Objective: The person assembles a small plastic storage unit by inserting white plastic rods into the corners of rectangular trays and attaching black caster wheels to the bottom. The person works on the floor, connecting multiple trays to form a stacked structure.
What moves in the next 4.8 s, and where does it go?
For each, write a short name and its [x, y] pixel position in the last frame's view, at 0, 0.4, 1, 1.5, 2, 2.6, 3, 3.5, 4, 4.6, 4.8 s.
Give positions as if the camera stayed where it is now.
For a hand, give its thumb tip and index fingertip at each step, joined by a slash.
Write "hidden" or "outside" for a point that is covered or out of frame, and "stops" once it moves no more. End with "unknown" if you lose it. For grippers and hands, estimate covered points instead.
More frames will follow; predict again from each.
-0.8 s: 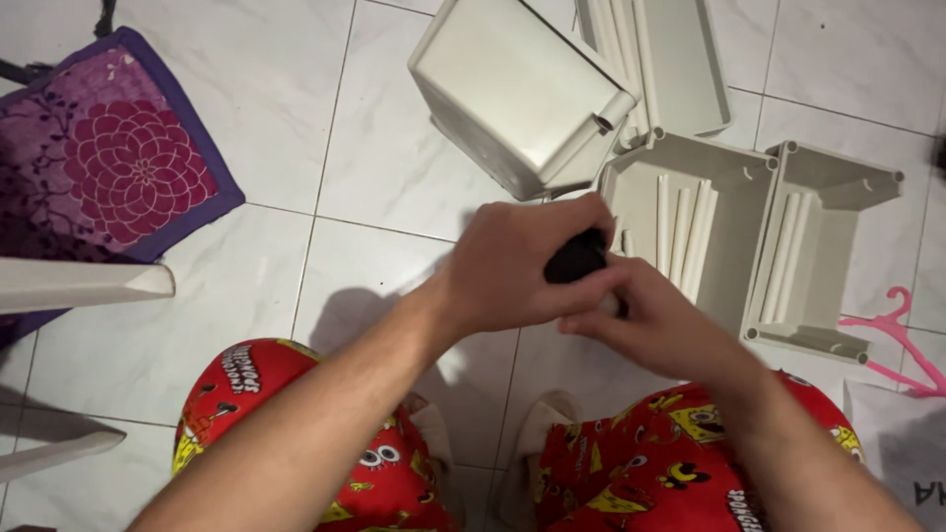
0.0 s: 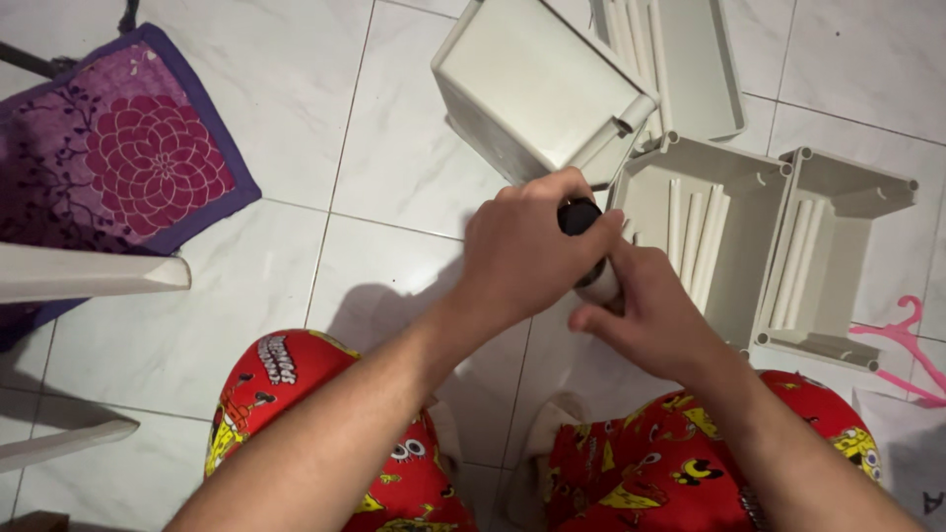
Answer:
black caster wheel with white stem: [588, 248] [613, 320] [588, 272] [582, 247] [607, 325] [585, 279] [578, 282] [577, 293] stops
left hand: [626, 218]/[588, 216] [605, 359]/[626, 286] [622, 260]/[594, 252] [613, 229]/[573, 246] [588, 358]/[627, 297] [616, 262]/[599, 243] [604, 277]/[587, 253] [598, 284]/[577, 269] [593, 289]/[570, 276] [591, 265]/[564, 263] [595, 270]/[570, 267]
right hand: [562, 311]/[581, 278] [624, 371]/[608, 346] [572, 311]/[584, 299] [578, 270]/[578, 259] [603, 364]/[594, 343] [554, 337]/[557, 300] [556, 348]/[556, 332] [547, 359]/[544, 341] [544, 354]/[544, 330] [548, 326]/[571, 288] [544, 341]/[563, 305]

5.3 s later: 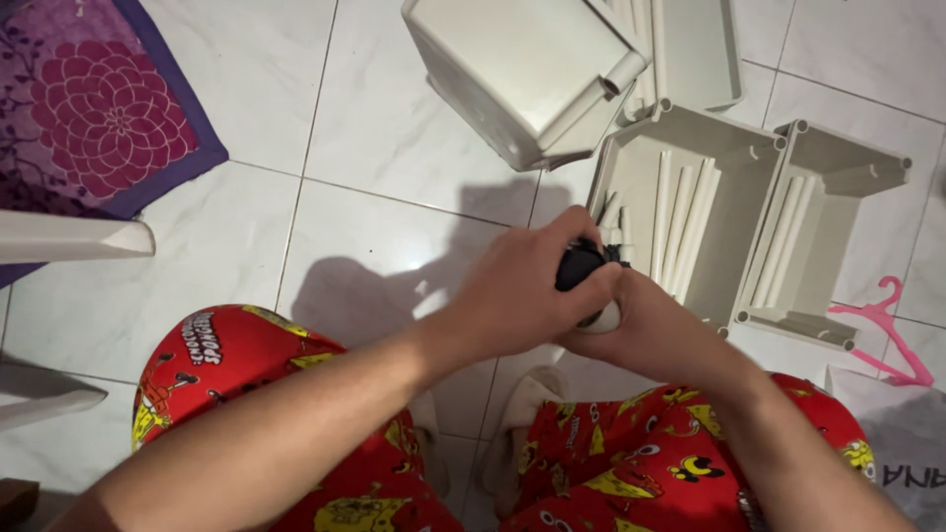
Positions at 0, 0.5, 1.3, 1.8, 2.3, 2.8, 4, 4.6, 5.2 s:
black caster wheel with white stem: [590, 285] [607, 320] [753, 131] [683, 221] [632, 265] [630, 266] [605, 297] stops
empty deep beige plastic tray: [523, 69] [523, 69] [523, 69] [523, 69] [523, 69] [523, 69] [435, 63] [423, 162] [457, 169]
left hand: [615, 277]/[589, 252] [635, 344]/[628, 304] [548, 155]/[554, 90] [541, 176]/[547, 161] [533, 226]/[552, 220] [533, 237]/[545, 224] [525, 286]/[529, 272] [382, 117]/[380, 125] [376, 126]/[374, 121]
right hand: [550, 339]/[551, 303] [593, 376]/[566, 349] [767, 168]/[803, 128] [684, 198]/[716, 211] [626, 240]/[658, 206] [618, 241]/[653, 219] [618, 54]/[613, 51] [543, 259]/[536, 241] [532, 286]/[524, 278]

